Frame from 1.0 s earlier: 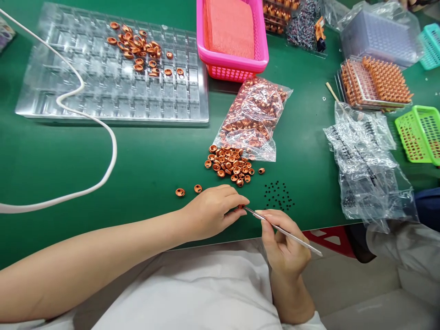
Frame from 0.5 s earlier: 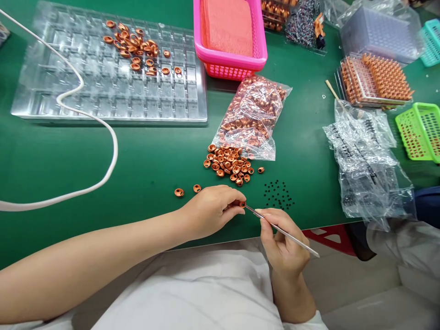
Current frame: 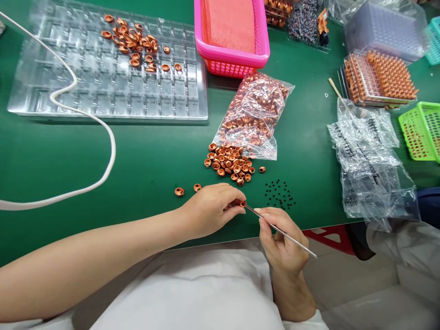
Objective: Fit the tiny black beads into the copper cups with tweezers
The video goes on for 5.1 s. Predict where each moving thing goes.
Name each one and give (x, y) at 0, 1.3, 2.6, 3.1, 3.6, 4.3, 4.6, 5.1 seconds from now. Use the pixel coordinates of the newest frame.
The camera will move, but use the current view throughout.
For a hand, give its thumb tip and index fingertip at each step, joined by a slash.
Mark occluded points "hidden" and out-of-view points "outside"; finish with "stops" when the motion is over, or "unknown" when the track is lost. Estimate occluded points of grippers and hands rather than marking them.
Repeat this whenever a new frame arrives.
metal tweezers: (281, 231) (299, 247) (263, 255) (263, 252) (300, 251) (297, 236) (302, 239) (309, 218)
copper cup: (243, 204) (244, 208) (246, 231) (246, 229) (248, 225) hidden hidden hidden
left hand: (243, 208)/(243, 204) (247, 213)/(243, 207) (252, 235)/(247, 235) (250, 232)/(249, 235) (249, 230)/(250, 228) (230, 183)/(230, 182) (233, 176)/(230, 182) (240, 200)/(248, 199)
right hand: (261, 222)/(262, 218) (284, 234)/(273, 224) (256, 245)/(243, 240) (255, 240)/(243, 238) (270, 231)/(271, 227) (277, 223)/(276, 222) (289, 229)/(276, 219) (303, 216)/(294, 210)

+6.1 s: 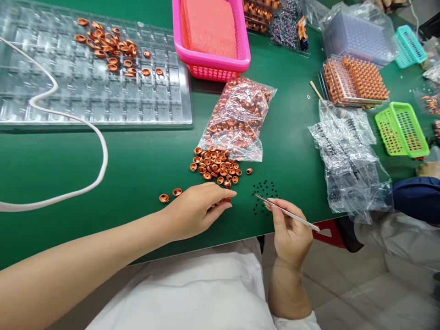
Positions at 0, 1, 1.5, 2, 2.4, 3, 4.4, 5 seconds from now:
metal tweezers: (287, 213) (287, 219) (272, 231) (268, 231) (267, 232) (276, 246) (249, 253) (257, 250)
copper cup: (226, 199) (229, 201) (229, 205) (229, 204) (229, 205) (230, 212) (232, 231) (234, 229)
left hand: (227, 201)/(235, 198) (229, 203)/(232, 199) (231, 209)/(233, 203) (229, 209)/(232, 203) (229, 209)/(232, 203) (233, 217)/(234, 212) (228, 232)/(237, 237) (232, 231)/(239, 233)
right hand: (274, 209)/(275, 202) (270, 213)/(271, 208) (253, 224)/(254, 220) (251, 225)/(249, 220) (250, 226)/(249, 220) (262, 229)/(252, 220) (242, 245)/(228, 242) (245, 237)/(234, 235)

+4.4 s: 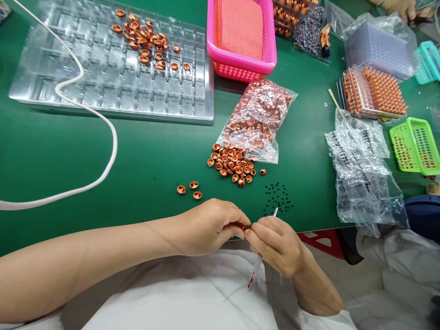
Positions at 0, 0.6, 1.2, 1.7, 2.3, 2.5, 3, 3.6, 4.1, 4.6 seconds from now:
metal tweezers: (262, 251) (271, 250) (264, 248) (263, 250) (254, 235) (263, 235) (290, 232) (314, 236) (305, 221) (303, 230)
copper cup: (245, 228) (248, 227) (247, 226) (246, 227) (242, 221) (226, 204) hidden hidden hidden (205, 188)
left hand: (241, 229)/(249, 235) (246, 228)/(252, 232) (244, 230)/(251, 232) (243, 229)/(251, 232) (238, 221)/(244, 227) (223, 204)/(227, 210) (229, 184)/(230, 184) (235, 181)/(233, 186) (240, 205)/(244, 206) (241, 208)/(248, 212)
right hand: (256, 243)/(242, 239) (257, 236)/(249, 233) (258, 242)/(243, 235) (259, 245)/(243, 236) (246, 230)/(239, 231) (252, 223)/(248, 224) (276, 223)/(276, 220) (312, 238)/(295, 219) (291, 218)/(294, 212) (287, 224)/(289, 221)

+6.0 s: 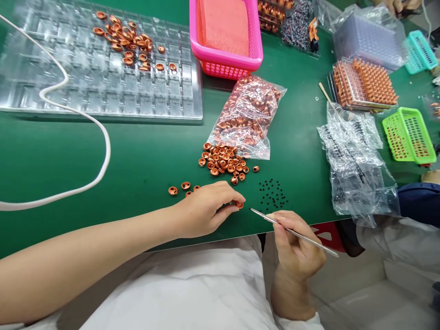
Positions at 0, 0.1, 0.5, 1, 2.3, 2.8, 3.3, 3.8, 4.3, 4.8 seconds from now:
metal tweezers: (294, 233) (288, 232) (280, 232) (274, 236) (275, 236) (273, 236) (273, 237) (274, 237) (295, 237) (261, 239)
copper cup: (239, 204) (240, 205) (239, 206) (238, 205) (238, 205) (239, 205) (239, 205) (239, 205) (240, 207) (241, 217)
left hand: (236, 206)/(243, 207) (236, 206)/(244, 208) (237, 207)/(245, 208) (235, 207)/(243, 208) (235, 205)/(242, 205) (236, 205)/(242, 205) (236, 205)/(242, 205) (235, 205)/(241, 204) (237, 207)/(243, 207) (239, 215)/(246, 216)
right hand: (275, 224)/(279, 221) (269, 224)/(272, 220) (262, 223)/(262, 220) (258, 227)/(257, 223) (258, 226)/(257, 222) (256, 226)/(256, 222) (255, 226)/(254, 223) (258, 227)/(257, 222) (282, 228)/(276, 222) (250, 227)/(243, 221)

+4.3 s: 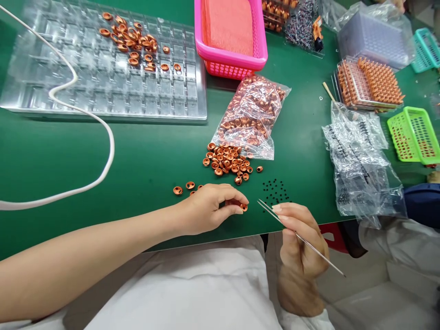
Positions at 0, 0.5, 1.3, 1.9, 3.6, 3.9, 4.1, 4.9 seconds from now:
metal tweezers: (300, 237) (266, 239) (263, 246) (259, 239) (256, 223) (251, 221) (251, 221) (262, 238)
copper cup: (244, 207) (246, 217) (246, 223) (242, 221) (237, 218) (233, 217) (233, 216) (247, 215)
left hand: (241, 206)/(247, 207) (244, 215)/(251, 216) (243, 221)/(251, 228) (241, 221)/(247, 227) unknown
right hand: (287, 228)/(281, 222) (254, 227)/(248, 221) (260, 239)/(243, 229) (244, 235)/(240, 227) (236, 233)/(238, 223) (232, 232)/(238, 225) (231, 232)/(238, 226) (254, 229)/(248, 225)

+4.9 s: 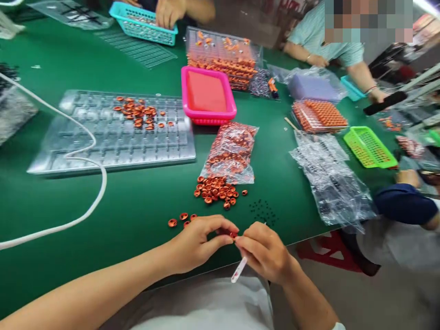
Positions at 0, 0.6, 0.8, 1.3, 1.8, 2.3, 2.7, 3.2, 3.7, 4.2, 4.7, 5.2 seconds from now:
metal tweezers: (248, 255) (251, 252) (248, 251) (246, 257) (248, 265) (250, 266) (253, 266) (255, 251) (252, 251) (265, 246) (268, 248) (290, 236)
copper cup: (233, 236) (232, 236) (232, 237) (233, 240) (234, 243) (235, 244) (240, 245) (192, 217) hidden hidden hidden hidden
left hand: (231, 237)/(236, 238) (231, 236)/(237, 235) (230, 238)/(238, 237) (231, 240)/(239, 240) (231, 244)/(239, 244) (232, 244)/(239, 245) (233, 246)/(240, 249) (190, 216)/(196, 218) (196, 226)/(202, 215) (159, 219)/(165, 226) (204, 201)/(204, 207) (228, 233)/(230, 238)
right hand: (242, 248)/(234, 244) (244, 246)/(236, 241) (242, 246)/(232, 242) (244, 253)/(231, 244) (246, 258)/(231, 252) (247, 259)/(233, 252) (243, 256)/(233, 254) (248, 241)/(242, 241) (248, 241)/(242, 243) (260, 237)/(256, 238) (262, 236)/(259, 238) (296, 236)/(272, 227)

